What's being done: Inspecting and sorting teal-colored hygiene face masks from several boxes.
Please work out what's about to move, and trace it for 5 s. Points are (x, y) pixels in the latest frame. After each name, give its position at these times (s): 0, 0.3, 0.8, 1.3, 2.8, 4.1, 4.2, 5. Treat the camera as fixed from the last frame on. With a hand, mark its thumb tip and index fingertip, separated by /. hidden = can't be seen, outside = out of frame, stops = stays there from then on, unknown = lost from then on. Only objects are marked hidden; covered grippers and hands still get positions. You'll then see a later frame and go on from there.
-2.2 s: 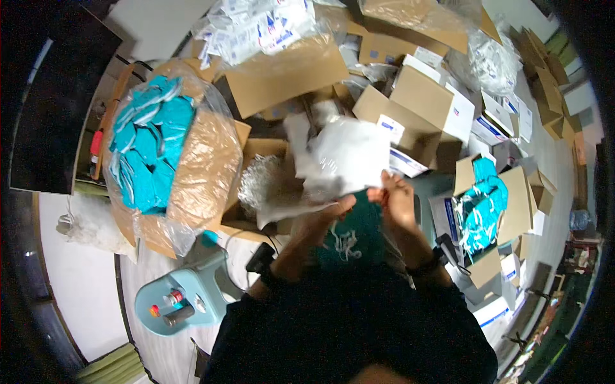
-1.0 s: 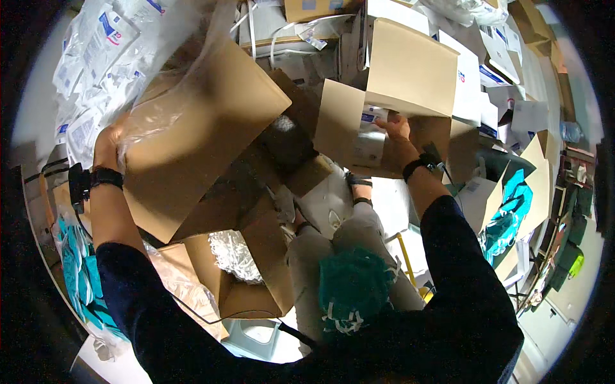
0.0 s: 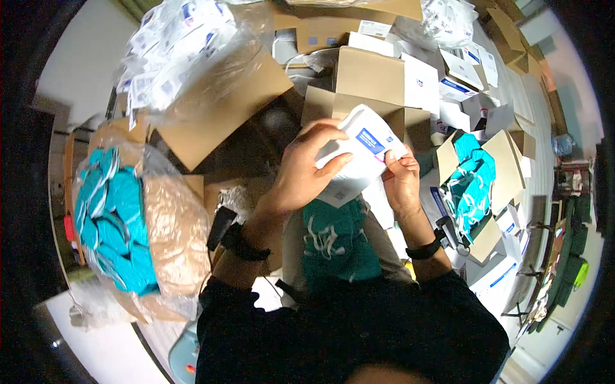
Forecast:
white plastic mask packets: (357, 154) (353, 214) (351, 249) (347, 255) (339, 264) (351, 327) (358, 326) (356, 189)
left hand: (344, 154)/(342, 138) (348, 206)/(341, 201) (349, 252)/(339, 249) (349, 253)/(345, 254) (378, 332)/(369, 325) (311, 234)/(337, 237) (313, 235)/(337, 237) (359, 266)/(328, 222)
right hand: (390, 153)/(392, 147) (383, 200)/(380, 187) (364, 252)/(370, 242) (343, 223)/(349, 225) (345, 208)/(347, 207) (397, 310)/(394, 309) (410, 305)/(409, 301) (396, 203)/(390, 206)

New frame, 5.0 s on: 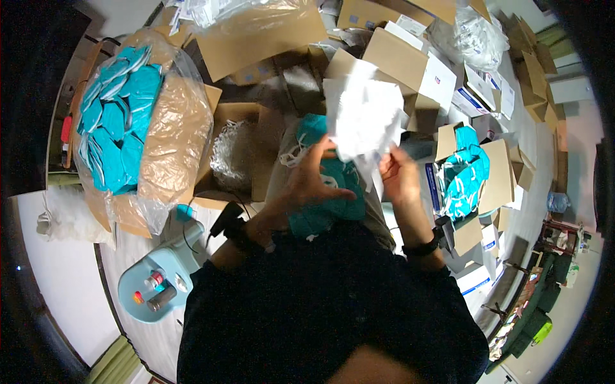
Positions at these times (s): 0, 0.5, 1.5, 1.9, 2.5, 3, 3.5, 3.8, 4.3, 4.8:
white plastic mask packets: (363, 119) (265, 62) (227, 5) hidden hidden hidden hidden hidden hidden hidden
teal face mask: hidden hidden hidden hidden (323, 132) (362, 131) (380, 132) (386, 133) (295, 187) hidden
teal face mask: hidden hidden hidden hidden hidden hidden hidden hidden (327, 135) (348, 126)
left hand: (348, 192)/(330, 143) (257, 84)/(255, 79) (247, 29)/(243, 17) (250, 42)/(247, 34) (307, 135)/(303, 127) (354, 151)/(348, 143) (357, 159)/(357, 172) (308, 148)/(315, 168) (259, 128)/(284, 120) (298, 128)/(307, 125)
right hand: (396, 146)/(389, 147) (396, 186)/(393, 190) (400, 268)/(398, 269) (397, 246)/(397, 250) (345, 136)/(347, 133) (381, 125)/(377, 130) (397, 128)/(392, 135) (398, 127)/(391, 134) (340, 132)/(353, 127) (371, 122)/(373, 121)

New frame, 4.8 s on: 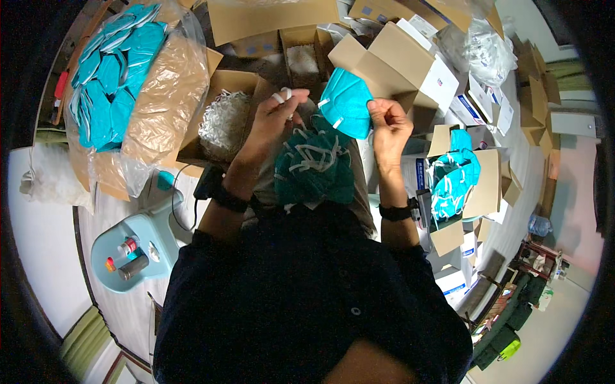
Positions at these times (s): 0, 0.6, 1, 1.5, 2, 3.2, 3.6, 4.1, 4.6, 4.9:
teal face mask: hidden hidden hidden (307, 107) (306, 110) (318, 136) (329, 121) (328, 109) (323, 111) (336, 101)
teal face mask: (346, 104) (360, 98) (391, 105) (356, 138) (357, 130) (347, 192) (350, 181) hidden hidden hidden
left hand: (295, 97)/(305, 97) (340, 115)/(339, 129) (322, 108)/(331, 129) (330, 121)/(329, 137) (343, 132)/(335, 149) (336, 150)/(344, 173) (342, 149)/(344, 167) (348, 152)/(343, 171) (333, 155)/(339, 177) (335, 129)/(346, 144)
right hand: (370, 103)/(372, 103) (387, 99)/(386, 99) (408, 110)/(408, 108) (378, 133)/(378, 109) (356, 134)/(355, 141) (345, 148)/(328, 123) (364, 123)/(349, 130) (376, 104)/(381, 106) (373, 101)/(376, 102) (362, 99)/(364, 101)

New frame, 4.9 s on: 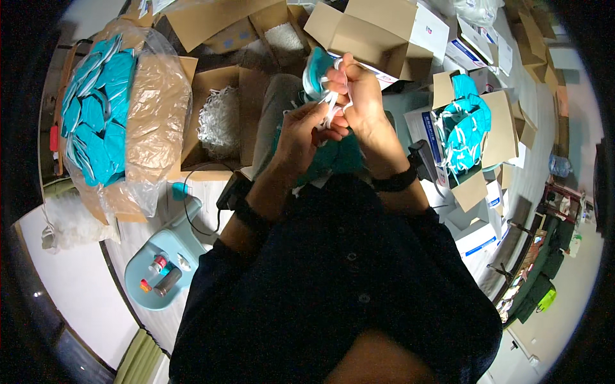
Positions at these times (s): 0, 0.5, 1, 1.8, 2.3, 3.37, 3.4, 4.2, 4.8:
teal face mask: (317, 72) (322, 77) (313, 91) (318, 79) (326, 72) (322, 74) (322, 75) (338, 84) (386, 78)
left hand: (323, 101)/(339, 114) (333, 107)/(339, 123) (318, 138)/(323, 155) (315, 108)/(339, 109) (321, 107)/(334, 108) (319, 112)/(326, 107) (318, 111)/(325, 107) (266, 33)/(274, 36) (303, 111)/(299, 107)
right hand: (344, 63)/(347, 65) (357, 63)/(359, 62) (356, 56)/(354, 60) (368, 54)/(361, 68) (367, 58)/(356, 75) (370, 67)/(357, 86) (372, 67)/(359, 86) (389, 79)/(376, 82) (445, 85)/(433, 90)

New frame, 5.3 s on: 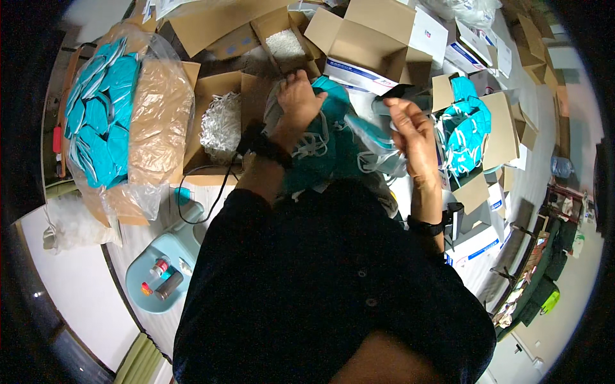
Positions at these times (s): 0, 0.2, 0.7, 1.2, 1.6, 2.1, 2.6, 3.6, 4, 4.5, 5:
teal face mask: (370, 134) (368, 150) (363, 137) (358, 124) (358, 122) (377, 114) (387, 127) hidden hidden (346, 85) (352, 89)
teal face mask: (332, 96) (336, 101) (339, 103) (365, 72) (372, 73) (397, 62) (327, 138) hidden hidden hidden (376, 88)
left hand: (322, 95)/(304, 82) (319, 92)/(311, 88) (327, 98)/(317, 91) (342, 92)/(336, 92) (357, 108)/(352, 102) (342, 102)/(341, 107) (323, 67)/(344, 90) (354, 107)/(354, 120) (345, 122)/(338, 134) (361, 123)/(357, 135) (347, 148)/(340, 162)
right hand: (394, 108)/(387, 111) (375, 121)/(375, 127) (355, 114)/(364, 129) (379, 86)/(372, 93) (385, 84)/(378, 92) (413, 82)/(404, 82) (395, 92)/(398, 89) (365, 101)/(357, 91) (347, 122)/(338, 113) (381, 94)/(380, 87) (409, 79)/(409, 73)

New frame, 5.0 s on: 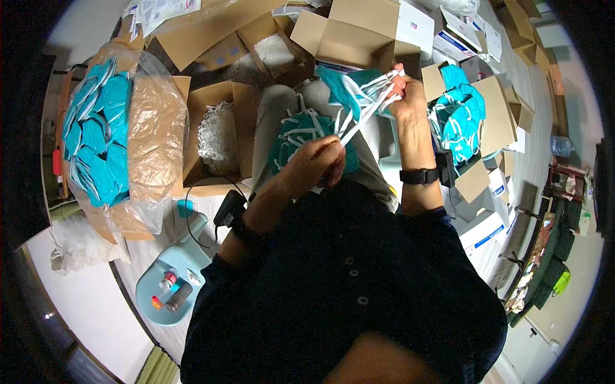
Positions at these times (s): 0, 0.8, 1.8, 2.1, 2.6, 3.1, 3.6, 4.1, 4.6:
teal face mask: (341, 88) (323, 101) (362, 125) (363, 127) (387, 145) (401, 155) (384, 179) (373, 179) (383, 170)
teal face mask: (365, 84) hidden (348, 96) (373, 92) (370, 104) (377, 136) hidden hidden hidden
teal face mask: hidden hidden hidden hidden hidden (327, 146) (331, 143) (360, 126) (369, 120)
left hand: (340, 147)/(335, 162) (334, 110)/(349, 120) (340, 131)/(355, 142) (337, 138)/(352, 141) (338, 156)/(349, 151) (308, 130)/(293, 126) (308, 125)/(301, 125) (283, 124)/(283, 124) (340, 128)/(337, 128)
right hand: (398, 73)/(397, 67) (366, 87)/(357, 87) (396, 81)/(386, 84) (398, 86)/(395, 90) (434, 100)/(428, 100) (400, 117)/(398, 132) (353, 147)/(357, 142) (375, 136)/(382, 140) (397, 119)/(397, 126)

